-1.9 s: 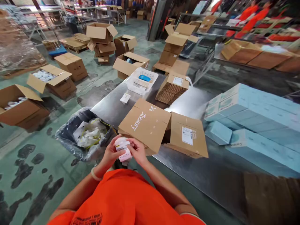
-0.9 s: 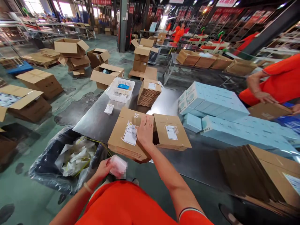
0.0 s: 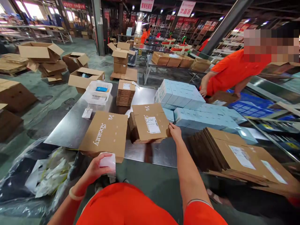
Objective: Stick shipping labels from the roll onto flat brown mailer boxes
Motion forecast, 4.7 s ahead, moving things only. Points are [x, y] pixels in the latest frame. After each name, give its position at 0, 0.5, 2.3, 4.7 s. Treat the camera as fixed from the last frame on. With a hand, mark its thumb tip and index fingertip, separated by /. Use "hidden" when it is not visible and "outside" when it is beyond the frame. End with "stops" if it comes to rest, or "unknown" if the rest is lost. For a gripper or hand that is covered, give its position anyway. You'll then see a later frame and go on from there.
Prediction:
strip of white shipping labels: [109, 165] [94, 171] [107, 168] hidden
flat brown mailer box: [151, 121] [146, 128] hidden hidden
flat brown mailer box: [105, 133] [105, 133] [141, 130] [153, 126]
flat brown mailer box: hidden hidden [101, 133] [127, 132]
left hand: [112, 167]/[112, 157] [83, 157]/[81, 155] [108, 159]/[111, 156] unknown
right hand: [170, 125]/[171, 122] [100, 172]/[100, 170] [154, 135]/[153, 132] [146, 133]/[144, 132]

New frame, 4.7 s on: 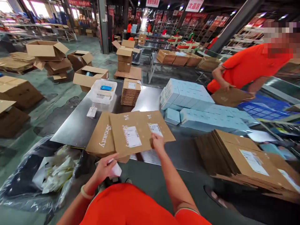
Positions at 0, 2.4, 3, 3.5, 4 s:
strip of white shipping labels: hidden hidden [111, 169] [98, 173] [101, 168]
flat brown mailer box: [132, 133] [154, 127] hidden hidden hidden
flat brown mailer box: [101, 136] [101, 136] [158, 125] [153, 129] [153, 129]
right hand: [151, 134]/[149, 133] [110, 135]/[115, 126] [173, 129]/[175, 126] [102, 175]/[105, 170] [101, 166]/[104, 163]

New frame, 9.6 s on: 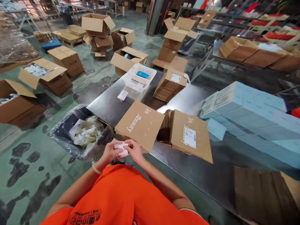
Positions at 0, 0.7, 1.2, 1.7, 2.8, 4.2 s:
strip of white shipping labels: [122, 150] [121, 147] [118, 144] [132, 152] [120, 148] [125, 155]
flat brown mailer box: [141, 124] [141, 124] [140, 125] [195, 134] stops
flat brown mailer box: hidden hidden hidden [140, 125] [140, 125] [161, 128]
right hand: [123, 146]/[123, 145] [144, 119]/[148, 117] [154, 130]/[161, 127] [219, 145]/[223, 143] [122, 148]/[123, 145] [182, 142]/[182, 139]

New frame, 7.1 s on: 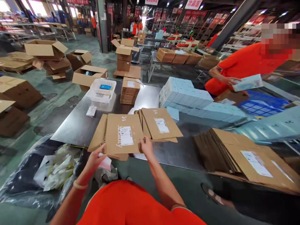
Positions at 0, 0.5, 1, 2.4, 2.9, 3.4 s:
strip of white shipping labels: hidden [109, 162] [98, 172] [95, 162] [108, 167] [97, 166]
flat brown mailer box: [124, 133] [157, 123] [157, 123] [157, 123] hidden hidden
flat brown mailer box: [98, 134] [98, 134] [98, 134] [109, 135] [149, 118] [154, 125]
right hand: [140, 138]/[140, 136] [124, 153]/[124, 146] [98, 165]/[100, 162] [117, 135]/[123, 129] [168, 124]/[166, 127] [102, 174]/[105, 173]

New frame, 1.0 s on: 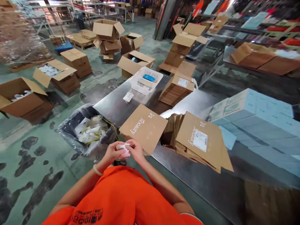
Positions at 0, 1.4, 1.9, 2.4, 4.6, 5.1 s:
strip of white shipping labels: [123, 151] [121, 141] [133, 152] [124, 146] [133, 148] [122, 144]
flat brown mailer box: [144, 128] [144, 126] [197, 129] [204, 139] hidden hidden
flat brown mailer box: hidden hidden [145, 127] [145, 127] hidden [199, 136]
left hand: [125, 148]/[124, 142] [124, 132]/[124, 128] [136, 148]/[136, 145] [124, 136]/[121, 131] [135, 148]/[137, 141] [122, 135]/[116, 128]
right hand: [125, 146]/[126, 144] [147, 129]/[154, 126] [222, 147]/[213, 148] [125, 154]/[127, 155] unknown

